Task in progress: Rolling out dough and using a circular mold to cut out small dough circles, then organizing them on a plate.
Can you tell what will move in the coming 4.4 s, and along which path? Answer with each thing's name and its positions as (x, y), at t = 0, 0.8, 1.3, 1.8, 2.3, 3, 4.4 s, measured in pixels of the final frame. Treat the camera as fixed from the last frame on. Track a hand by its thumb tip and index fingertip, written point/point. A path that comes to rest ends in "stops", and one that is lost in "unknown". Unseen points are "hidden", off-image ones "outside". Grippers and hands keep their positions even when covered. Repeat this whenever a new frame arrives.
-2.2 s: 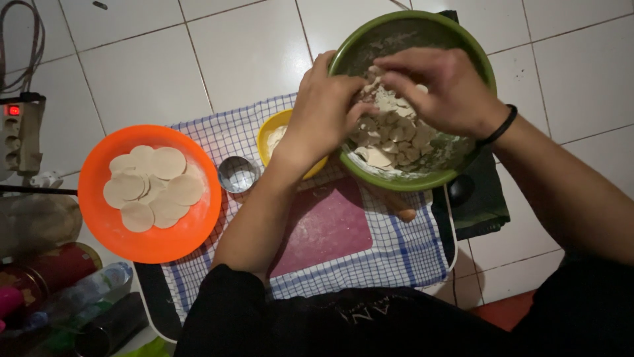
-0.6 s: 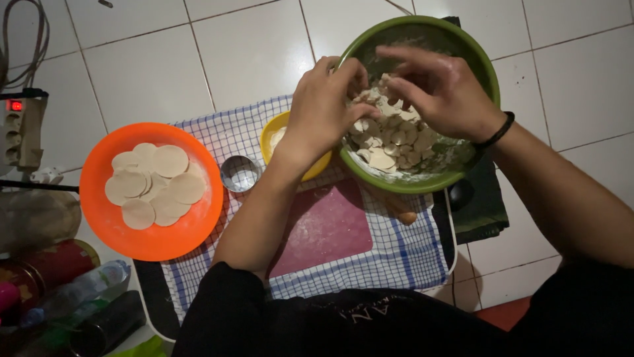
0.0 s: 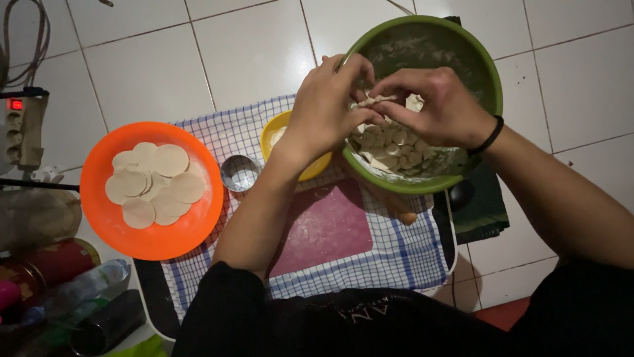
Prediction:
green mixing bowl: (420, 103) (412, 105) (407, 96) (421, 106) stops
small piece of dough: (376, 99) (413, 79) (368, 134) (330, 181) (296, 222) hidden (290, 211)
left hand: (382, 125)/(369, 83) (365, 107)/(356, 93) (390, 93)/(391, 84) (293, 183)/(304, 195) (275, 162)/(311, 168) (287, 166)/(309, 169) (282, 162)/(304, 166)
right hand: (383, 110)/(374, 95) (391, 97)/(398, 82) (431, 111)/(400, 94) (344, 166)/(359, 204) (292, 227)/(276, 216) (299, 203)/(288, 208) (289, 224)/(271, 199)

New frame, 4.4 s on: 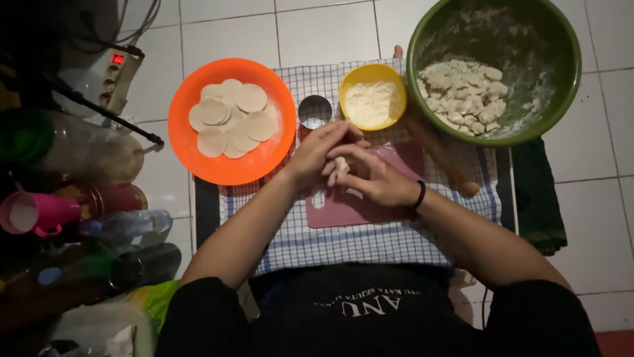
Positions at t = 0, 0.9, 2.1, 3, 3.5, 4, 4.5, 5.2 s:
small piece of dough: (342, 166) (349, 170) (340, 176) (342, 178) (335, 185) (336, 184) hidden hidden
right hand: (339, 178)/(326, 152) (331, 181)/(324, 172) (335, 187)/(323, 157) (337, 181)/(326, 179) (338, 188)/(317, 174) (338, 194)/(323, 189) (335, 185)/(326, 192) (336, 181)/(336, 199)

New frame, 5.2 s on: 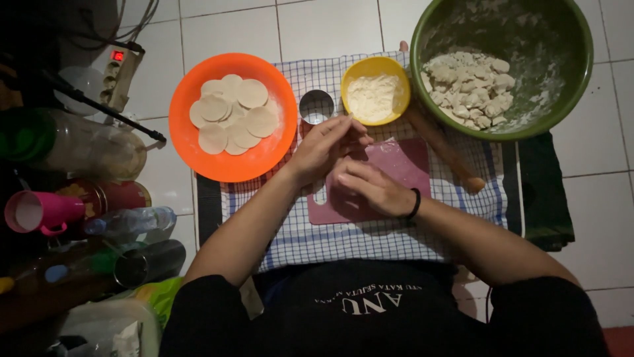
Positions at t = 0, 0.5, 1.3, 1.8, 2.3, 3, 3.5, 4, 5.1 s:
right hand: (339, 175)/(339, 194) (338, 177)/(325, 168) (338, 172)/(327, 181) (335, 194)/(324, 176) (337, 181)/(318, 171) (338, 182)/(318, 170) (335, 194)/(317, 168) (335, 182)/(319, 179) (345, 174)/(373, 201)

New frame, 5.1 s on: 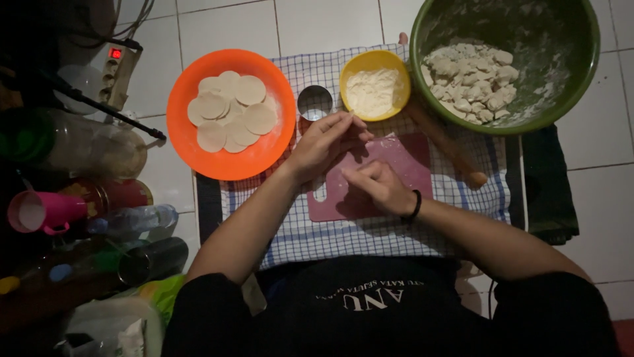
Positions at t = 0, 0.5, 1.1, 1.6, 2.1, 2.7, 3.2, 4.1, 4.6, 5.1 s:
right hand: (347, 172)/(375, 199) (337, 184)/(323, 173) (337, 195)/(321, 182) (338, 180)/(319, 173) (344, 182)/(358, 198) (328, 190)/(313, 173) (334, 185)/(321, 176) (333, 187)/(319, 180) (336, 188)/(313, 175) (337, 195)/(334, 181)

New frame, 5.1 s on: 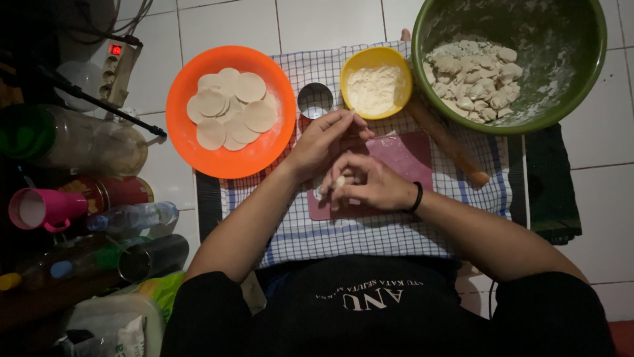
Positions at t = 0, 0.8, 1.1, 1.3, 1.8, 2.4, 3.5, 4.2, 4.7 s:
right hand: (337, 192)/(334, 179) (335, 182)/(325, 177) (333, 195)/(319, 173) (334, 193)/(323, 176) (335, 185)/(322, 188) (334, 188)/(320, 179) (335, 184)/(322, 187) (338, 180)/(320, 182) (335, 178)/(318, 180)

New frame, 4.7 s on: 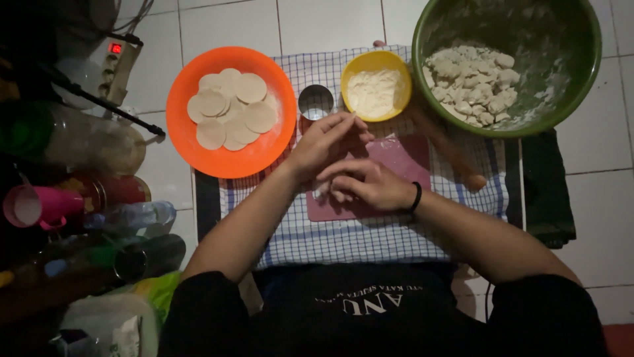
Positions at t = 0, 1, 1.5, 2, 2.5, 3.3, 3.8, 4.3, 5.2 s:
right hand: (335, 178)/(318, 179) (332, 199)/(320, 180) (332, 179)/(315, 177) (346, 170)/(348, 199) (334, 188)/(324, 178) (349, 166)/(342, 187) (332, 190)/(313, 165) (337, 169)/(321, 160) (331, 191)/(311, 169)

